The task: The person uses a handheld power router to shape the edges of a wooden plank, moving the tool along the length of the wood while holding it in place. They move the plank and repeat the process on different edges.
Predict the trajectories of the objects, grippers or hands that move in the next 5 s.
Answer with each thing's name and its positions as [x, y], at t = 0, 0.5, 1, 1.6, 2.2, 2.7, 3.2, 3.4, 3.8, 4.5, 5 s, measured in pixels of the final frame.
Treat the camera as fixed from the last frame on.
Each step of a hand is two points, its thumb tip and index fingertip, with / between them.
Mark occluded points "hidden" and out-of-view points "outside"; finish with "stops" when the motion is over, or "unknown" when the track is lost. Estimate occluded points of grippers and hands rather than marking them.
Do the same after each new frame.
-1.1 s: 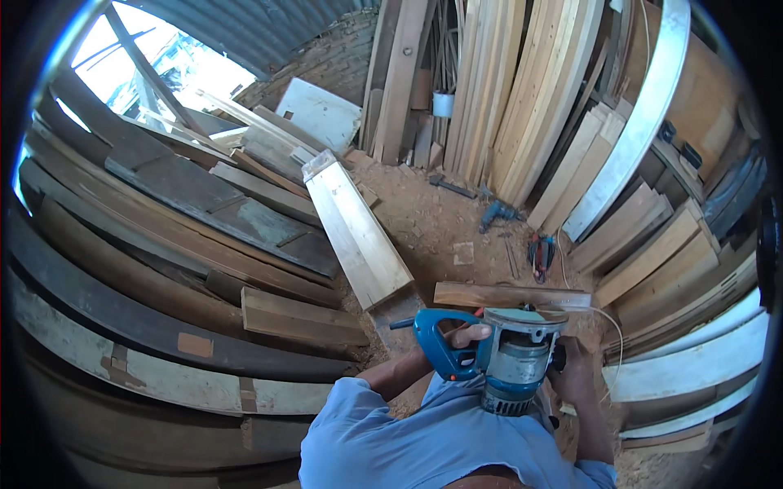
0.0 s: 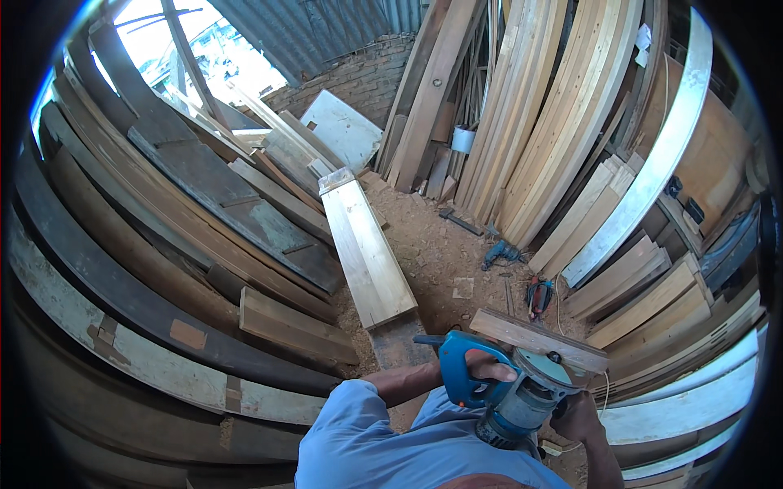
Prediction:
blue power router with wooden guide fence: [520, 394] [512, 388] [511, 387] [521, 389] [524, 395] [524, 395] [524, 396] [519, 370] [525, 329] [536, 295] [496, 288]
right hand: [553, 415]/[556, 402] [538, 418]/[519, 381] [538, 415]/[547, 387] [550, 407]/[555, 399] [549, 412]/[555, 410] [548, 411]/[554, 406] [548, 416]/[550, 404] [550, 403]/[558, 391] [520, 363]/[507, 359] [537, 301]/[539, 302] [506, 298]/[507, 295]

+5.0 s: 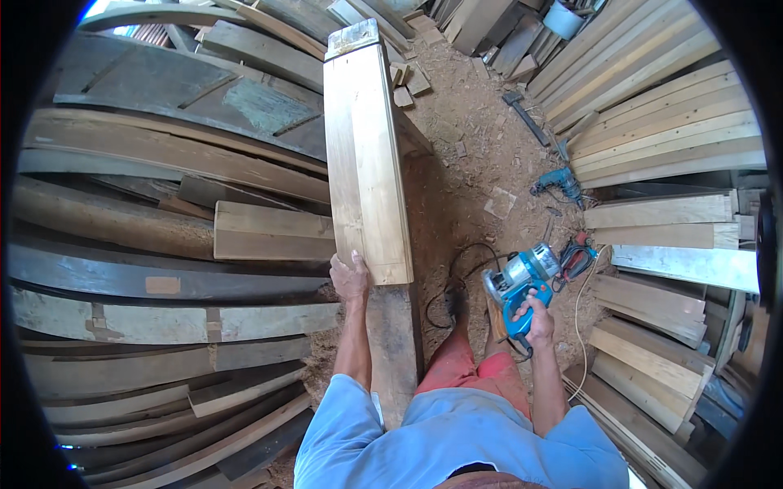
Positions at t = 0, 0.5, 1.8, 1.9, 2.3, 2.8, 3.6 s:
blue power router with wooden guide fence: [526, 274] [485, 231] [429, 245] [429, 237] [411, 187] [392, 115] [417, 262]
left hand: [357, 253]/[336, 255] [358, 225]/[347, 227] [356, 219]/[348, 224] stops
right hand: [529, 298]/[534, 289] [489, 294]/[497, 270] [412, 316]/[420, 300] [413, 310]/[420, 294] [404, 263]/[411, 250] [392, 174]/[396, 155] [407, 324]/[419, 290]

